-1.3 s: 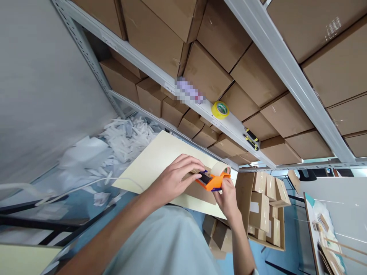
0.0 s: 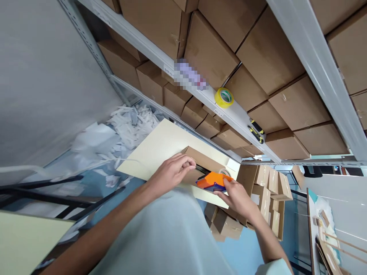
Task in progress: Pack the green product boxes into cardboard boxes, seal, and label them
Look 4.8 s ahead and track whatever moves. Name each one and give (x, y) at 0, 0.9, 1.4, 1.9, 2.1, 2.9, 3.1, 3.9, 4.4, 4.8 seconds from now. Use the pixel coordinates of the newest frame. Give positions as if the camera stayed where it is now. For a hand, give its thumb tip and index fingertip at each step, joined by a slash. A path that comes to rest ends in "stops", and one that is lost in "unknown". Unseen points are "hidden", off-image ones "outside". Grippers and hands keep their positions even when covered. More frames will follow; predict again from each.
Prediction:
orange and blue tape dispenser: (214, 182) (203, 169) (193, 164) (191, 164) (190, 164) (212, 175) (233, 185) (232, 184) (234, 170) (236, 161)
long brown cardboard box: (202, 168) (202, 168) (202, 168) (202, 168) (191, 167) (198, 168) (202, 170) (198, 169) (197, 170) (207, 171)
left hand: (193, 166)/(193, 169) (188, 162)/(183, 161) (177, 157)/(172, 156) (179, 158)/(173, 155) (177, 156)/(176, 157) (180, 157)/(179, 157) (180, 157)/(178, 156) (181, 158)/(178, 156) (182, 157)/(178, 151) (226, 161)/(230, 156)
right hand: (214, 192)/(220, 191) (202, 176)/(207, 176) (191, 168)/(196, 172) (185, 169)/(193, 170) (185, 169)/(194, 172) (210, 179)/(215, 184) (233, 189)/(235, 194) (229, 190)/(234, 193) unknown

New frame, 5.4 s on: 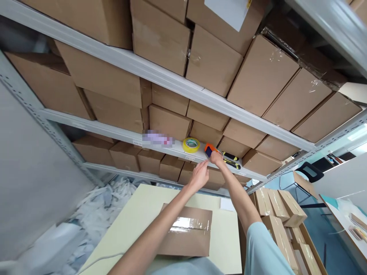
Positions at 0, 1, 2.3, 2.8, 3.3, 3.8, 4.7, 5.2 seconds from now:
long brown cardboard box: (185, 231) (187, 228) (188, 230) (194, 217) (193, 224) (191, 226) (194, 220) (193, 221)
left hand: (206, 170)/(209, 161) (205, 245)/(212, 230) (167, 220)/(159, 216) (170, 219)/(169, 217) (164, 243)/(166, 234) (183, 252)/(186, 233) (212, 223)/(212, 218) (211, 224)/(212, 217)
right hand: (211, 158)/(212, 155) (212, 230)/(215, 225) (211, 223)/(212, 223) (221, 225)/(217, 234) (217, 241)/(214, 246) (210, 246)/(216, 241) (225, 220)/(223, 218) (223, 208)/(223, 205)

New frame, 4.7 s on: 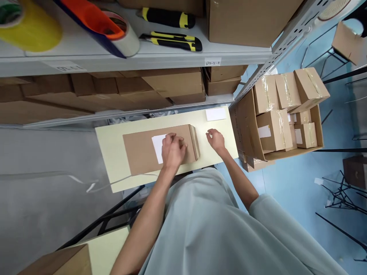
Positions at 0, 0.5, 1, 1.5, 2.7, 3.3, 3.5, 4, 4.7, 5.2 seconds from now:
white label with yellow corner: (216, 114) (216, 114) (216, 114) (216, 114) (216, 113) (208, 111) (202, 113) (198, 115) (189, 115) (181, 137)
left hand: (185, 145)/(184, 141) (185, 145)/(184, 139) (184, 144)/(182, 140) (184, 143)/(184, 138) (184, 143)/(186, 137) (205, 103)/(203, 109) unknown
right hand: (208, 134)/(206, 132) (207, 120)/(207, 117) (225, 119)/(222, 116) (226, 117)/(223, 114) (226, 120)/(224, 117) (215, 113)/(211, 104) (210, 114)/(207, 103) (211, 117)/(206, 109) (210, 117)/(207, 109) (198, 120)/(200, 123)

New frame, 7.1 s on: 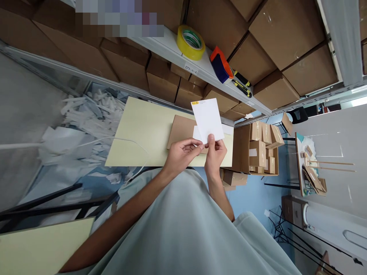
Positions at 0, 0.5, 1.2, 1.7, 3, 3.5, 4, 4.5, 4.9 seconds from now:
white label with yellow corner: (208, 120) (208, 137) (213, 135) (214, 137) (186, 129) (190, 127) (207, 132) (212, 138) (211, 141)
label backing paper: hidden hidden hidden (205, 126) outside hidden hidden hidden hidden
left hand: (206, 146)/(203, 148) (208, 141)/(205, 142) (219, 141)/(218, 143) (205, 138)/(205, 141) (104, 73)/(72, 53) (173, 114)/(185, 121) (200, 129)/(200, 128) (207, 130)/(202, 133) (204, 131)/(198, 134)
right hand: (212, 133)/(207, 144) (222, 136)/(212, 141) (222, 140)/(219, 141) (223, 137)/(220, 139) (198, 132)/(198, 137) (195, 145)/(192, 145) (213, 147)/(210, 149) (215, 153)/(211, 154) (222, 139)/(220, 142)

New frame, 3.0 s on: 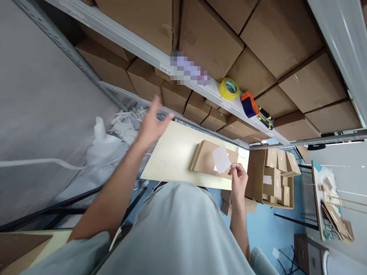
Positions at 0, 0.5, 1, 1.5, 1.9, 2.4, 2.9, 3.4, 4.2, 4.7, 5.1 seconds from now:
white label with yellow corner: (221, 160) (225, 158) (238, 162) (242, 168) (242, 171) (240, 165) (228, 169) (228, 165) (221, 161) stops
left hand: (175, 116)/(158, 102) (214, 147)/(219, 150) (233, 161)/(231, 158) (237, 161)/(232, 162) (235, 162)/(229, 163) (230, 163)/(224, 154) (230, 167)/(224, 165) (222, 161)/(219, 163) (216, 157)/(214, 160) (217, 157)/(213, 157) (220, 165)/(222, 156)
right hand: (232, 164)/(230, 168) (228, 176)/(226, 175) (240, 177)/(236, 178) (242, 183)/(238, 183) (249, 171)/(246, 172) (246, 169)/(244, 172) (233, 179)/(230, 180) (234, 164)/(233, 168) (225, 160)/(224, 163) (225, 160)/(224, 163) (221, 166)/(222, 158)

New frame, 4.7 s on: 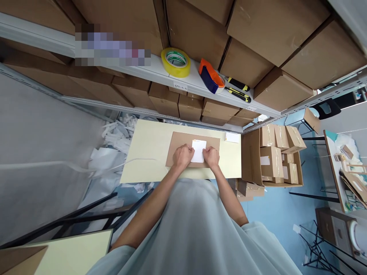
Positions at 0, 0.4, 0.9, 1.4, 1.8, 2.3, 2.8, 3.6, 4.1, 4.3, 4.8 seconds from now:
long brown cardboard box: (193, 150) (193, 150) (193, 150) (193, 150) (193, 150) (193, 150) (195, 152) (193, 154) (187, 153) (186, 154) (202, 169)
white label with yellow corner: (198, 151) (198, 150) (197, 151) (197, 151) (197, 151) (197, 151) (197, 151) hidden hidden hidden (214, 156)
left hand: (191, 148)/(190, 148) (195, 156)/(198, 146) (195, 150)/(198, 140) (192, 159)/(195, 146) (194, 153)/(196, 142) (195, 159)/(198, 147) (182, 154)/(175, 141) (172, 151)/(169, 142) (168, 149)/(166, 145) (168, 149)/(166, 145) (184, 159)/(185, 151)
right hand: (204, 150)/(205, 153) (198, 157)/(199, 147) (200, 149)/(200, 140) (197, 162)/(199, 150) (199, 152)/(198, 143) (197, 156)/(198, 146) (204, 160)/(210, 148) (218, 155)/(220, 147) (210, 154)/(211, 149) (210, 155)/(211, 150) (224, 184)/(225, 176)

